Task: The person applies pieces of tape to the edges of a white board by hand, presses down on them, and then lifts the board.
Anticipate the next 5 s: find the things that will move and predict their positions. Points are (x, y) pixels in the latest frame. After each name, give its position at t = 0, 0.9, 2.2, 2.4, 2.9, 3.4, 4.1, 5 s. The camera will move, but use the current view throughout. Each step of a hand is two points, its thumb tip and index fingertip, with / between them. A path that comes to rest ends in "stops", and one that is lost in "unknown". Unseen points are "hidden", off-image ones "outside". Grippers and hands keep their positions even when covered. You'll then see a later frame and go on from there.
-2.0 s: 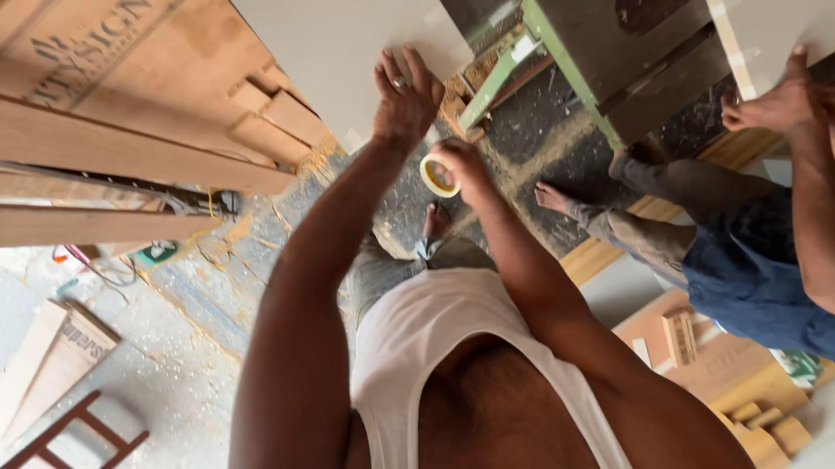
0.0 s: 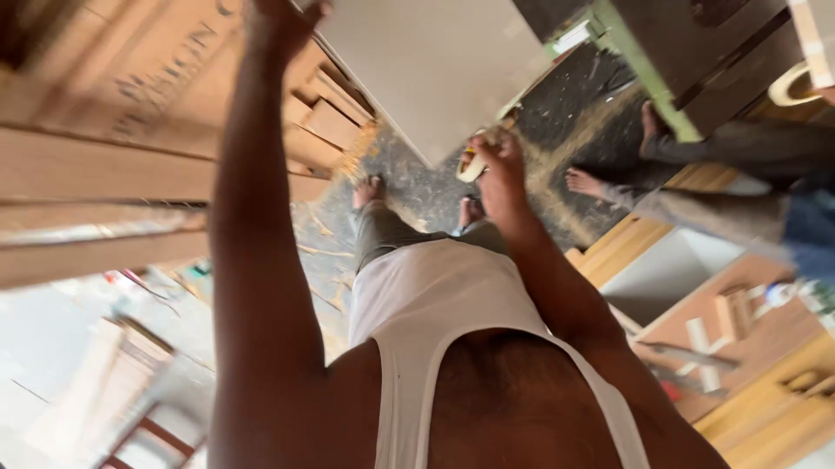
white laminated board: (424, 52) (430, 103) (444, 89) (439, 88) (417, 79) (419, 73) (404, 74) (414, 90)
roll of masking tape: (475, 156) (595, 79) (570, 108) (564, 108) (544, 100) (541, 104) (524, 155) (519, 141)
left hand: (326, 18)/outside (386, 203)/(371, 201) (575, 69)/(568, 67) (568, 68)/(563, 36) (524, 88)/(547, 54) (554, 84)/(532, 33) (519, 74)/(529, 30) (518, 94)/(496, 89)
right hand: (477, 144)/(483, 133) (574, 92)/(594, 66) (581, 96)/(575, 86) (572, 94)/(564, 88) (547, 84)/(544, 91) (536, 87)/(529, 88) (520, 120)/(517, 125) (515, 122)/(514, 116)

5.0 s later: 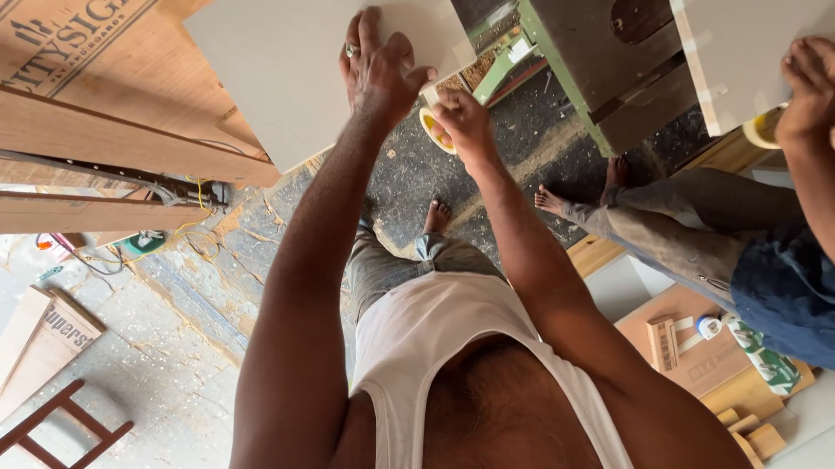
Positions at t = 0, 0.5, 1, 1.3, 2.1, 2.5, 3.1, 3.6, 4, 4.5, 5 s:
white laminated board: (320, 55) (324, 51) (321, 52) (320, 54) (333, 58) (342, 69) (347, 75) (351, 81) (343, 73) (348, 69) (357, 84)
roll of masking tape: (438, 129) (436, 131) (417, 171) (395, 149) (413, 169) (418, 158) (413, 207) (379, 178) (382, 179) (390, 184) (373, 217)
left hand: (432, 76)/(409, 68) (437, 108)/(433, 51) (398, 91)/(395, 61) (386, 103)/(369, 91) (415, 139)/(402, 77) (425, 113)/(410, 78) (382, 118)/(397, 85) (367, 129)/(355, 114) (374, 142)/(366, 105) (379, 155)/(376, 95) (336, 147)/(334, 109)
right hand: (434, 108)/(436, 102) (424, 97)/(427, 108) (411, 147)/(408, 147) (394, 129)/(391, 125) (404, 136)/(406, 143) (410, 127)/(410, 132) (401, 181)/(402, 187) (373, 156)/(369, 158) (376, 155)/(373, 158) (366, 156)/(370, 165) (365, 200)/(362, 202)

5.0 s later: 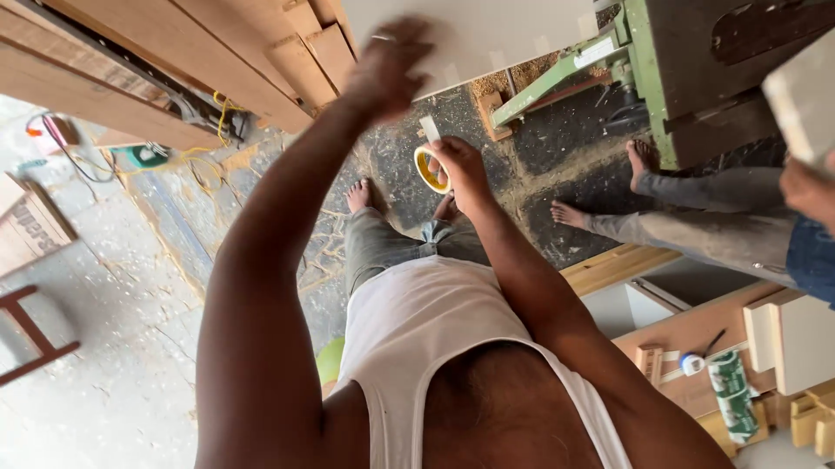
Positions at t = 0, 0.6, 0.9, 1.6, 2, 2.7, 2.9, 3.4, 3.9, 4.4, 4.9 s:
white laminated board: (467, 23) (455, 32) (452, 27) outside (449, 4) outside outside outside outside outside outside
roll of masking tape: (433, 168) (405, 144) (407, 149) (377, 206) (458, 184) (540, 31) (564, 68) (523, 108) (508, 104) (509, 111) (481, 157)
left hand: (423, 83)/(434, 43) (410, 82)/(409, 62) (413, 102)/(419, 63) (413, 82)/(428, 52) (412, 106)/(462, 70) (426, 84)/(449, 51) (460, 75)/(474, 20) (530, 46)/(529, 31) (538, 47)/(545, 4) (529, 75)/(549, 13) (546, 50)/(563, 10)
right hand: (432, 148)/(425, 150) (407, 117)/(401, 118) (406, 118)/(403, 121) (392, 120)/(391, 127) (463, 160)/(461, 161) (524, 23)/outside (567, 56)/(570, 46) (533, 78)/(524, 80) (517, 81)/(508, 83) (515, 78)/(510, 87) (483, 131)/(478, 141)

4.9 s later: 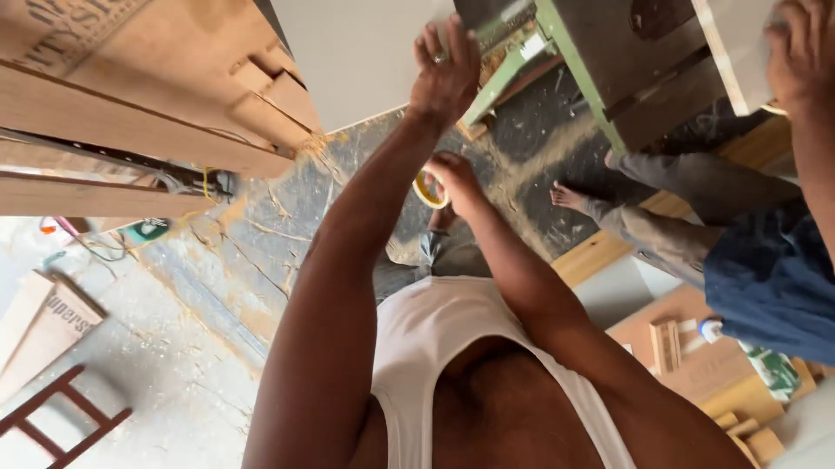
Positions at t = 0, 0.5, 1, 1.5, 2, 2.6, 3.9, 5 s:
white laminated board: (365, 46) (380, 47) (374, 33) (376, 34) (382, 40) (396, 43) (419, 54) (410, 34)
roll of masking tape: (431, 188) (426, 150) (432, 142) (443, 149) (435, 195) (413, 161) (430, 177) (408, 173)
left hand: (465, 75)/(470, 37) (418, 73)/(409, 75) (437, 80)/(419, 59) (444, 111)/(439, 55) (440, 91)/(442, 57) (408, 105)/(391, 87) (398, 100)/(395, 87) (409, 132)/(404, 87)
right hand: (425, 163)/(424, 173) (431, 123)/(424, 125) (430, 115)/(423, 118) (432, 108)/(430, 119) (427, 165)/(426, 176) (409, 132)/(401, 135) (427, 152)/(421, 157) (403, 138)/(402, 139)

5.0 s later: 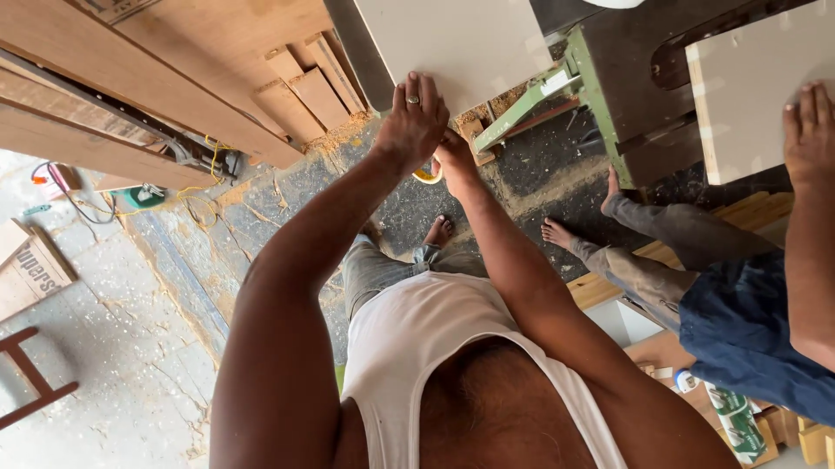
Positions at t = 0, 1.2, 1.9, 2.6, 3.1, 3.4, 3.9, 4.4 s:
white laminated board: (454, 39) (434, 20) (364, 41) (411, 58) (408, 55) (409, 57) (406, 55) (403, 46)
roll of masking tape: (427, 169) (490, 121) (497, 84) (417, 157) (410, 146) (414, 144) (412, 145) (414, 151)
left hand: (436, 130)/(439, 86) outside (313, 122)/(264, 103) (373, 78)/(373, 81) (417, 101)/(390, 87) (419, 100)/(390, 84) (420, 91)/(392, 69) (422, 100)/(388, 14)
right hand: (428, 135)/(427, 137) (468, 118)/(497, 111) (469, 100)/(493, 64) (421, 129)/(414, 132) (412, 112)/(406, 117) (416, 109)/(409, 117) (414, 113)/(408, 120) (419, 130)/(417, 119)

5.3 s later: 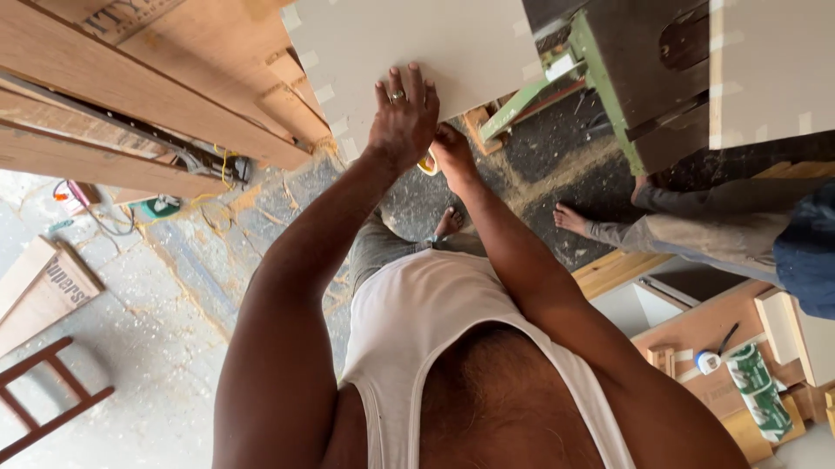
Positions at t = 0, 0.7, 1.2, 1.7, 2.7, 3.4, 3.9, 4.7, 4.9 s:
white laminated board: (407, 46) (406, 47) (404, 60) (411, 46) (406, 44) (407, 45) (407, 42) (405, 32) (412, 29)
roll of masking tape: (428, 160) (451, 192) (463, 146) (459, 144) (478, 176) (489, 133) (488, 139) (519, 140) (516, 123)
left hand: (436, 127)/(425, 77) (422, 118)/(434, 86) (472, 102)/(451, 83) (462, 88)/(464, 61) (452, 100)/(467, 65) (502, 75)/(491, 56) (505, 111)/(504, 50) (485, 87)/(496, 38) (537, 75)/(512, 43)
right hand: (422, 131)/(421, 136) (450, 173)/(446, 177) (467, 119)/(464, 123) (462, 119)/(459, 122) (478, 153)/(473, 154) (493, 109)/(490, 114) (486, 111)/(486, 117) (529, 116)/(524, 118) (529, 93)/(523, 94)

